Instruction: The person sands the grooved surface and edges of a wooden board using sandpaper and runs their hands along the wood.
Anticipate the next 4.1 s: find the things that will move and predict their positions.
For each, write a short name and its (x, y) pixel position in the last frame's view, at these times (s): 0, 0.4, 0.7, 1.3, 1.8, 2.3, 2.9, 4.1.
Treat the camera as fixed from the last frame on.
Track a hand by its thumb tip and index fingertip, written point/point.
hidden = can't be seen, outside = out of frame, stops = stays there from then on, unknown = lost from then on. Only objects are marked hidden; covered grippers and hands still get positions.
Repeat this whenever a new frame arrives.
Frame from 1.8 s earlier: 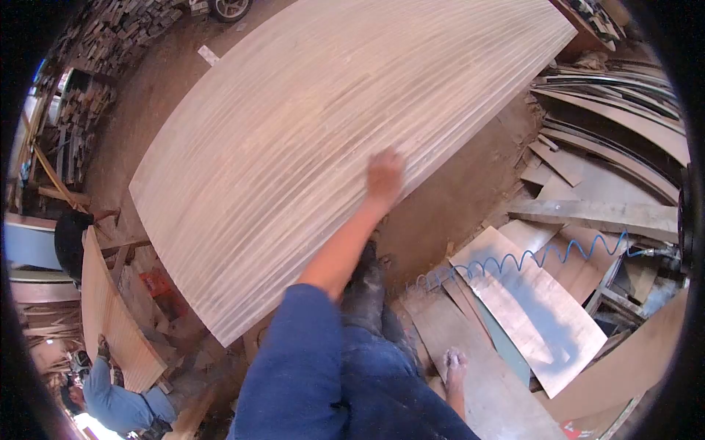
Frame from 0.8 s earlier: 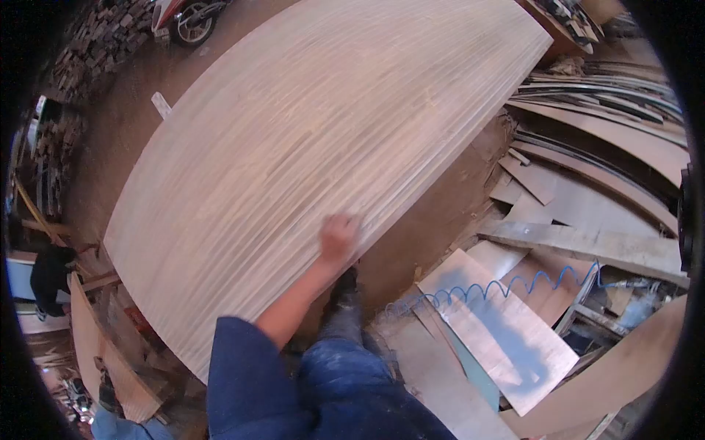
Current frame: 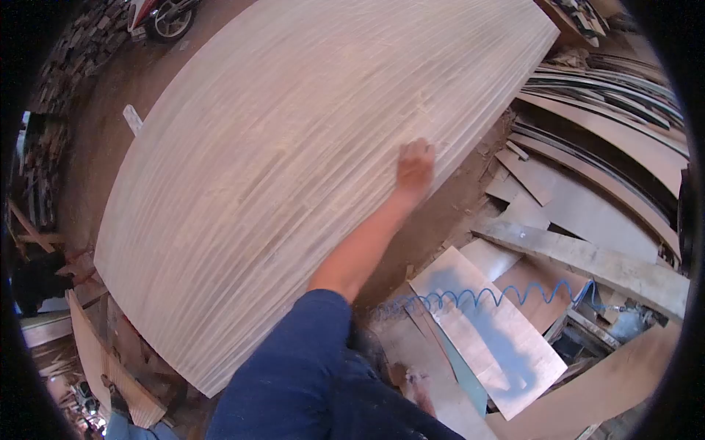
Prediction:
left hand: (430, 156)/(429, 155) (394, 199)/(394, 195) (446, 144)/(440, 143) (451, 137)/(449, 132) (464, 126)/(463, 120) (459, 130)/(458, 127) (437, 154)/(438, 151) (431, 152)/(429, 150)
right hand: (411, 369)/(409, 370) (423, 359)/(419, 362) (437, 347)/(433, 349) (517, 133)/(515, 129) (507, 108)/(497, 109) (510, 107)/(500, 111) (507, 97)/(499, 113) (507, 97)/(498, 112)

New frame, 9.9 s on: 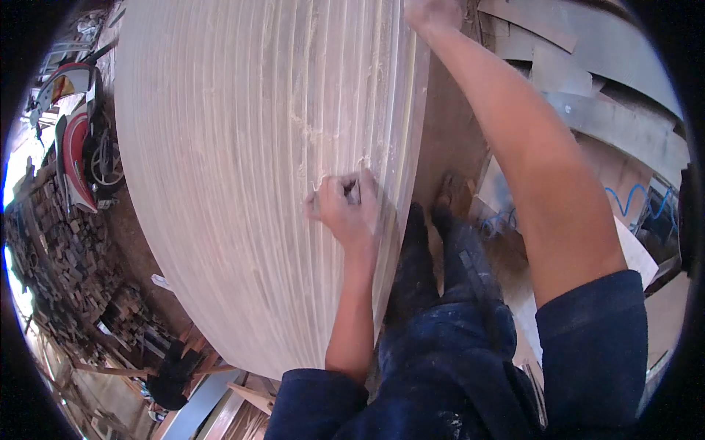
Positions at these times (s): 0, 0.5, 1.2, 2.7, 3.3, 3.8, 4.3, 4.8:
left hand: (365, 177)/(358, 188) (367, 179)/(359, 188) (370, 177)/(367, 175) (367, 181)/(356, 174) (366, 184)/(356, 180) (364, 178)/(359, 175) (365, 180)/(357, 175) (364, 183)/(359, 182)

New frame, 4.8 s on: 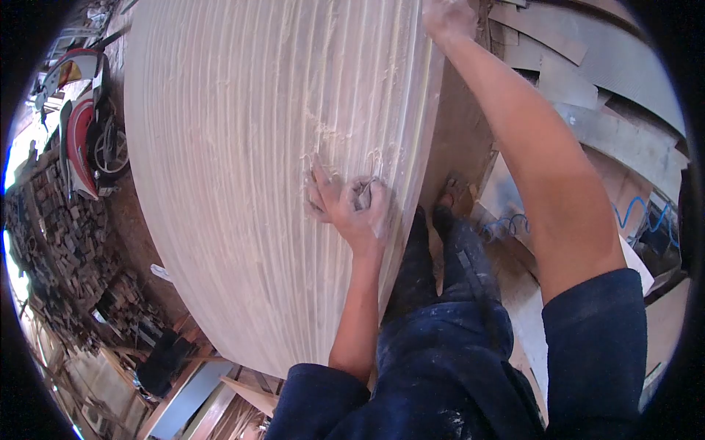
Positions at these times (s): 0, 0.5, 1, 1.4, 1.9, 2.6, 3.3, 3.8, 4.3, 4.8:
small folded piece of sandpaper: (362, 195) (363, 188) (365, 175) (364, 181) (360, 194) (378, 191) (372, 180) (371, 189) (377, 156) hidden
left hand: (374, 183)/(369, 182) (378, 177)/(372, 177) (377, 170)/(371, 173) (377, 173)/(369, 176) (375, 188)/(368, 190) (374, 182)/(370, 181) (374, 168)/(366, 170) (372, 180)/(366, 179) (376, 154)/(369, 151) (379, 141)/(370, 139)

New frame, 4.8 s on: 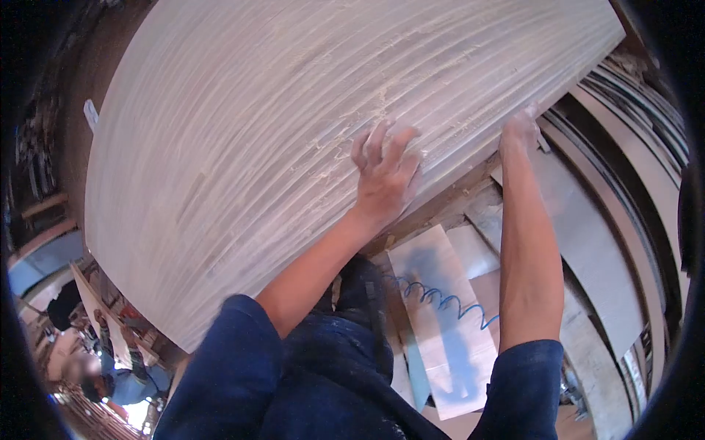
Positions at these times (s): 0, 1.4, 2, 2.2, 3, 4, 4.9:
small folded piece of sandpaper: hidden (528, 180) (417, 159) (408, 169) (408, 170) (353, 214) (349, 216)
left hand: (415, 166)/(414, 161) (463, 183)/(433, 161) (438, 196)/(413, 173) (359, 235)/(341, 225) (264, 257)/(252, 274) stops
right hand: (520, 108)/(530, 106) (545, 134)/(514, 132) (412, 172)/(405, 150) (409, 172)/(400, 168) (410, 175)/(395, 174) (364, 211)/(346, 215) (355, 215)/(345, 213)

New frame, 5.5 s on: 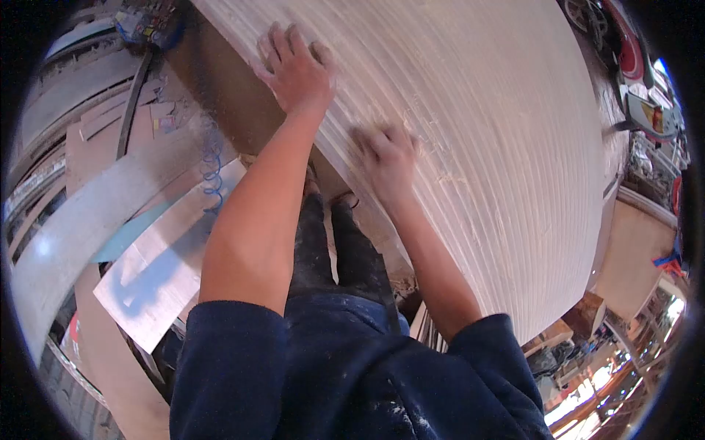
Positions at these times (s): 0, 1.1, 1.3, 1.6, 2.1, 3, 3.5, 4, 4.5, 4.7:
small folded piece of sandpaper: (360, 136) (371, 152) (385, 171) (418, 220) (370, 152) (364, 145) (326, 95) (253, 11) (252, 9) (347, 120)
left hand: (318, 44)/(293, 23) (319, 46)/(295, 24) (321, 48)/(296, 25) (320, 46)/(295, 24) outside outside outside stops
right hand: (363, 143)/(362, 133) (370, 162)/(369, 142) (383, 180)/(384, 165) (415, 231)/(420, 215) (368, 168)/(372, 143) (361, 157)/(364, 133) (319, 113)/(325, 87) (254, 16)/(253, 6) (254, 19)/(257, 10) (345, 123)/(342, 111)

